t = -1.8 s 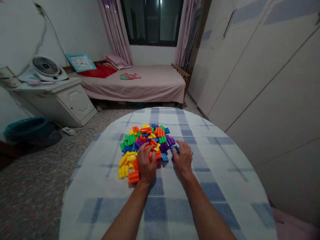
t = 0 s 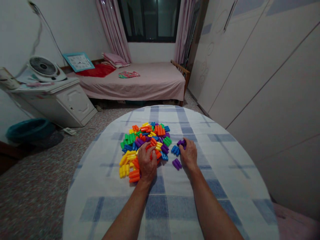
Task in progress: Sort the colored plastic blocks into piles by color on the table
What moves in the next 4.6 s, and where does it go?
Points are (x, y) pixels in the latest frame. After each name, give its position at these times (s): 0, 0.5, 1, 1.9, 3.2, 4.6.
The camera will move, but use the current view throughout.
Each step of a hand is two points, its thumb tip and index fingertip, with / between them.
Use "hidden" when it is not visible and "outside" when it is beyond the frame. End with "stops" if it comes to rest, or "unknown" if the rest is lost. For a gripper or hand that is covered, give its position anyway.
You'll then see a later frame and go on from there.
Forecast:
purple plastic blocks: (182, 143) (188, 141) (198, 143) stops
right hand: (181, 145)/(183, 138) (188, 143)/(188, 137) (175, 144)/(173, 142) (177, 132)/(174, 130) (164, 135)/(166, 131) (169, 149)/(166, 144)

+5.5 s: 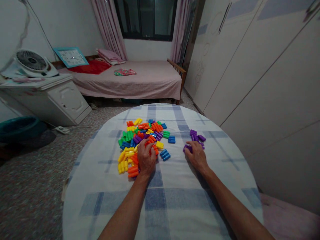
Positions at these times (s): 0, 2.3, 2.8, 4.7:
purple plastic block: (187, 148) (191, 139) stops
yellow plastic blocks: (122, 156) (122, 156) (126, 155) (103, 151)
left hand: (152, 148)/(155, 144) (194, 213)/(198, 183) (127, 163)/(125, 151) (135, 119)/(134, 118)
right hand: (187, 149)/(185, 144) (175, 151)/(172, 146) stops

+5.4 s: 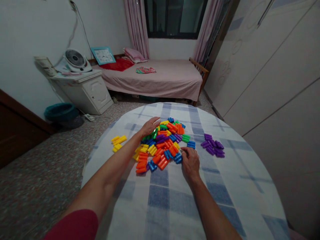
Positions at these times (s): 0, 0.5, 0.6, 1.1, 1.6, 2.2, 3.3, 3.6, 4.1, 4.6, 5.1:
yellow plastic block: (137, 156) (137, 155) (139, 154) (128, 144) (126, 135) stops
green plastic blocks: (154, 134) (154, 134) (154, 134) (154, 134) (154, 134) (154, 136) (140, 122) stops
green plastic block: hidden hidden hidden hidden hidden hidden (150, 137) (151, 134) (151, 133) (151, 132) (139, 116)
left hand: (159, 122)/(160, 120) (138, 160)/(141, 149) (140, 158)/(144, 147) (130, 146)/(128, 139) (128, 136)/(126, 131) (154, 141)/(153, 136) (139, 123)/(136, 118) (152, 135)/(151, 130) (151, 133)/(152, 132) (152, 134)/(153, 133) (137, 121)/(137, 119)

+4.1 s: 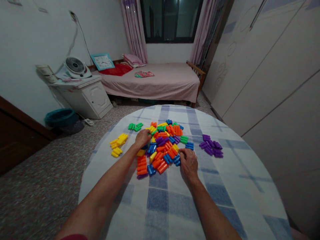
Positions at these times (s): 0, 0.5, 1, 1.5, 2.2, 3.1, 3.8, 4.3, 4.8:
green plastic block: (150, 136) (150, 134) (138, 119) (141, 121) stops
green plastic block: (183, 140) (183, 140) (183, 140) (183, 140) (183, 140) (185, 138) (178, 120) (177, 123) (163, 119)
left hand: (150, 135)/(151, 135) (151, 136)/(152, 136) (136, 124)/(135, 123) (138, 124)/(138, 122) (144, 134)/(148, 134) (142, 132)/(148, 135) stops
right hand: (182, 153)/(179, 152) (182, 152)/(179, 152) (182, 152)/(179, 152) (182, 152)/(178, 152) (183, 152)/(179, 151) (186, 141)/(185, 135) (178, 121)/(178, 118) (176, 126)/(175, 124) (161, 119)/(160, 118)

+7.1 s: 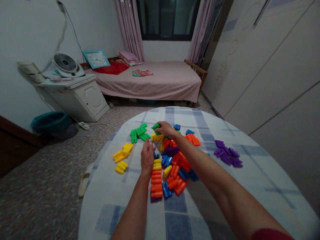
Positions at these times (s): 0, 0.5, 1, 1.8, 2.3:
green plastic block: (156, 127) (149, 133) stops
green plastic block: (170, 135) (170, 135) (168, 135) (161, 125) (153, 129)
left hand: (151, 142)/(153, 140) (151, 142)/(154, 140) (151, 142)/(153, 140) (138, 146)/(138, 141) (139, 144)/(141, 141)
right hand: (155, 131)/(153, 129) (175, 130)/(174, 129) (173, 135)/(172, 131) (159, 125)/(160, 121) (162, 131)/(161, 127)

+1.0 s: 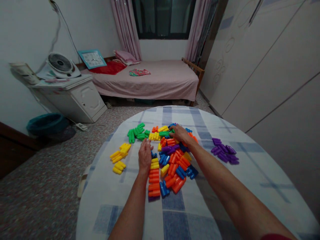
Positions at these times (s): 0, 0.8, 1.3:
green plastic block: (165, 134) (158, 124) (151, 129)
left hand: (148, 142)/(150, 140) (135, 145)/(135, 141) (136, 144)/(138, 141)
right hand: (171, 134)/(170, 130) (156, 124)/(157, 120) (159, 130)/(159, 127)

